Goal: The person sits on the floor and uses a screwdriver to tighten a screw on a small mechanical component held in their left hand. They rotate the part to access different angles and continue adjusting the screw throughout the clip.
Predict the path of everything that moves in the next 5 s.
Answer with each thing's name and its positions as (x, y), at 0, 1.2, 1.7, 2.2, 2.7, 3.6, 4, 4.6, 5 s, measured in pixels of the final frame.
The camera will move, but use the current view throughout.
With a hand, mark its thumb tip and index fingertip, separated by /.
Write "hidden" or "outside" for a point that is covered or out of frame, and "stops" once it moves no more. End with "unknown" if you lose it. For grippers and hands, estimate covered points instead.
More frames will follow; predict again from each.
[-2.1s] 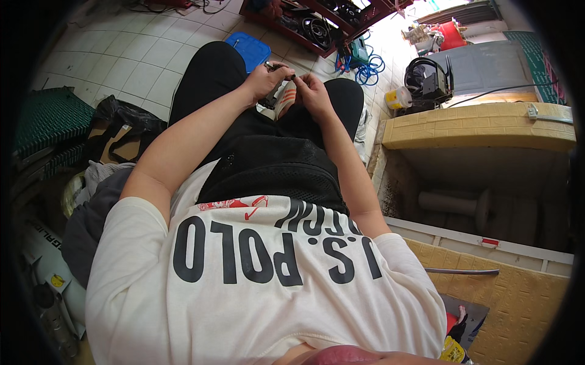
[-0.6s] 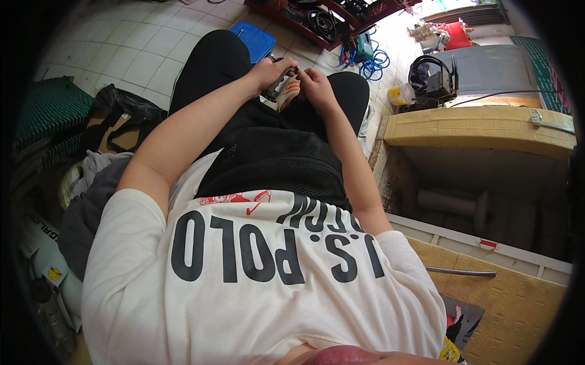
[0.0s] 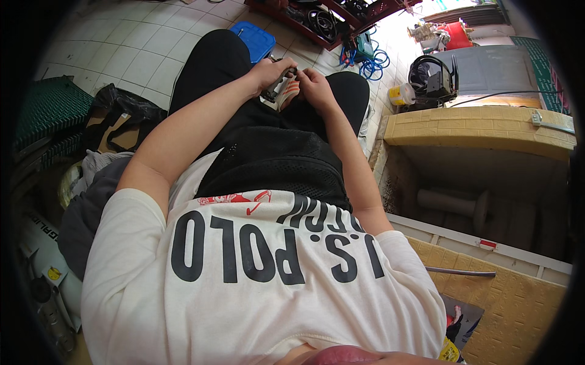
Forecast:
long silver hex bolt: (299, 72) (299, 73) (301, 73) (301, 70) (303, 72) (314, 67) (312, 67) (311, 68) (307, 68)
left hand: (295, 63)/(293, 74) (295, 63)/(292, 75) (296, 65)/(293, 76) (296, 61)/(294, 68) (297, 60)/(295, 69) (295, 55)/(294, 66) (294, 53)/(293, 67) (292, 53)/(292, 67) (296, 55)/(296, 62)
right hand: (297, 72)/(296, 81) (299, 71)/(296, 81) (300, 71)/(297, 82) (305, 67)/(300, 71) (310, 67)/(301, 72) (320, 62)/(316, 65) (310, 66)/(310, 63) (308, 66)/(307, 65) (308, 66)/(305, 77)

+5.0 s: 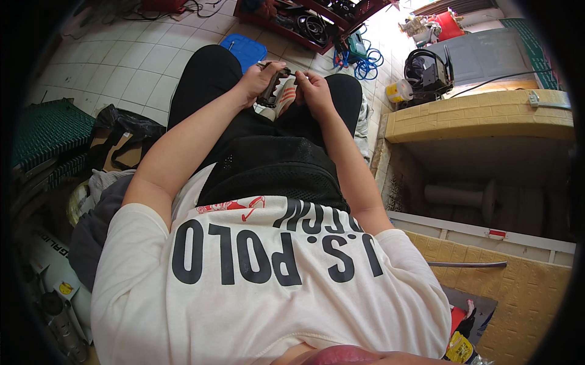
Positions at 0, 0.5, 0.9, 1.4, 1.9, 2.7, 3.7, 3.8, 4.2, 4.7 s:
dark metal cylindrical fixture with bolts: (271, 86) (270, 84) (270, 79) (341, 74) (345, 93) (361, 121) (355, 116) (356, 111) (353, 113) (351, 113)
long silver hex bolt: (296, 75) (293, 73) (294, 78) (373, 102) (369, 125) (393, 146) (387, 137) (386, 134) (383, 136) (381, 135)
left hand: (283, 63)/(285, 70) (282, 63)/(283, 65) (286, 72)/(284, 64) (344, 104)/(359, 52) (348, 123)/(363, 73) (369, 159)/(368, 89) (365, 150)/(361, 85) (367, 145)/(360, 84) (365, 139)/(357, 87) (362, 140)/(356, 87)
right hand: (297, 73)/(296, 83) (293, 74)/(292, 80) (299, 75)/(298, 89) (363, 94)/(364, 94) (354, 129)/(367, 120) (374, 162)/(388, 139) (382, 151)/(382, 144) (374, 150)/(390, 129) (394, 147)/(383, 165) (380, 156)/(386, 144)

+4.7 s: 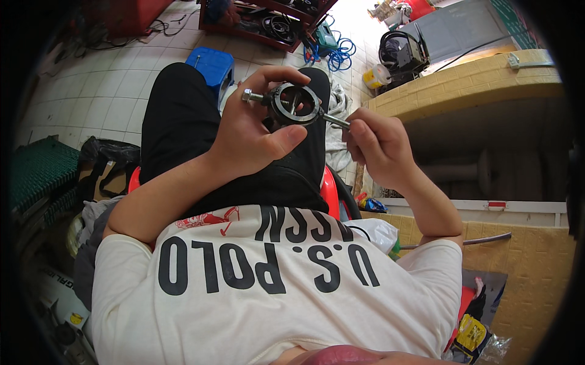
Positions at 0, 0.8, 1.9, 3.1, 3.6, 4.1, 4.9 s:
dark metal cylindrical fixture with bolts: (293, 106) (292, 102) (296, 120) stops
left hand: (305, 131)/(299, 78) (304, 129)/(297, 77) (310, 156)/(302, 85) (311, 159)/(304, 87) (309, 164)/(305, 89) (310, 160)/(304, 91) (311, 160)/(306, 94)
right hand: (341, 144)/(345, 131) (338, 133)/(339, 127) (344, 135)/(342, 131) (340, 138)/(339, 131) (335, 145)/(339, 133) (340, 137)/(339, 134) (345, 135)/(337, 140)

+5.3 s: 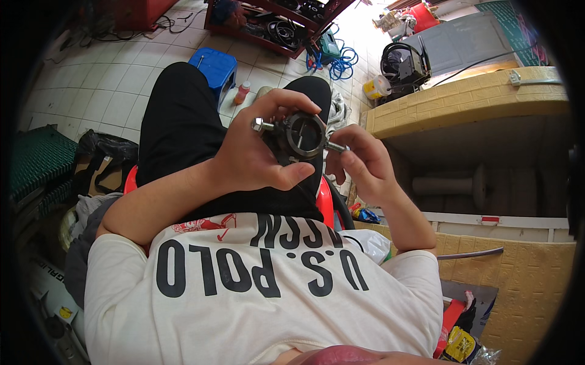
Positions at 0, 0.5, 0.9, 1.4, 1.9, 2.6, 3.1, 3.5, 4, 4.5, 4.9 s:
dark metal cylindrical fixture with bolts: (300, 137) (303, 140) (305, 148) (307, 150) (307, 151) (306, 145) (303, 139) (304, 147) stops
long silver hex bolt: (337, 148) (339, 150) (348, 143) (347, 146) (347, 146) (344, 141) (344, 133) (346, 140) stops
left hand: (310, 175)/(310, 108) (310, 174)/(315, 122) (312, 197)/(316, 149) (315, 197)/(321, 150) (315, 195)/(321, 149) (315, 186)/(318, 142) (313, 177)/(316, 134) (314, 185)/(320, 141) (317, 189)/(318, 147) stops
right hand: (345, 145)/(332, 159) (352, 139)/(339, 171) (367, 129)/(348, 158) (357, 140)/(353, 167) (358, 137)/(354, 168) (354, 133)/(349, 160) (346, 134)/(345, 156) (344, 139)/(343, 149) (351, 145)/(350, 142) (345, 145)/(347, 138) (337, 151)/(341, 143)

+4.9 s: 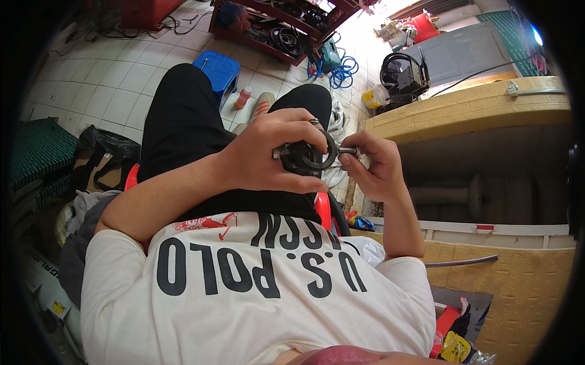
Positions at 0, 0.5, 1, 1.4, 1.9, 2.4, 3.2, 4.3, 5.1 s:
dark metal cylindrical fixture with bolts: (307, 153) (307, 151) (307, 145) (307, 145) (306, 145) (307, 144) (299, 133) stops
long silver hex bolt: (348, 151) (347, 148) (346, 141) (346, 142) (345, 143) (346, 143) (334, 123) (340, 133) (340, 134)
left hand: (320, 189)/(321, 151) (319, 187)/(322, 148) (319, 172)/(320, 140) (315, 168)/(318, 141) (314, 168)/(317, 142) (314, 169)/(316, 143) (307, 137)/(310, 124) (310, 153)/(307, 135) (309, 153)/(305, 137)
right hand: (339, 157)/(343, 149) (337, 155)/(340, 148) (336, 146)/(332, 142) (336, 147)/(333, 144) (335, 148)/(332, 146) (336, 147)/(332, 145) (323, 137)/(321, 122) (337, 134)/(326, 142) (335, 135)/(326, 140)

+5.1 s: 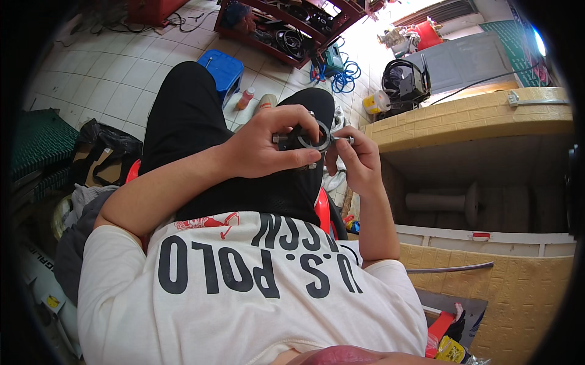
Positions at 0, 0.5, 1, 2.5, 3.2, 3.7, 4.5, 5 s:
long silver hex bolt: (344, 140) (344, 140) (343, 140) (340, 130) (342, 141) (343, 143) (346, 152) (345, 149)
left hand: (314, 157)/(310, 141) (313, 158)/(311, 140) (313, 158)/(310, 140) (312, 149)/(310, 135) (313, 161)/(311, 141) (314, 166)/(312, 145) (312, 177)/(313, 155) (312, 176)/(310, 153)
right hand: (339, 140)/(330, 145) (338, 141)/(328, 146) (336, 142)/(328, 148) (332, 134)/(326, 133) (348, 139)/(343, 133) (349, 145)/(349, 138) (353, 155)/(354, 146) (357, 146)/(355, 141)

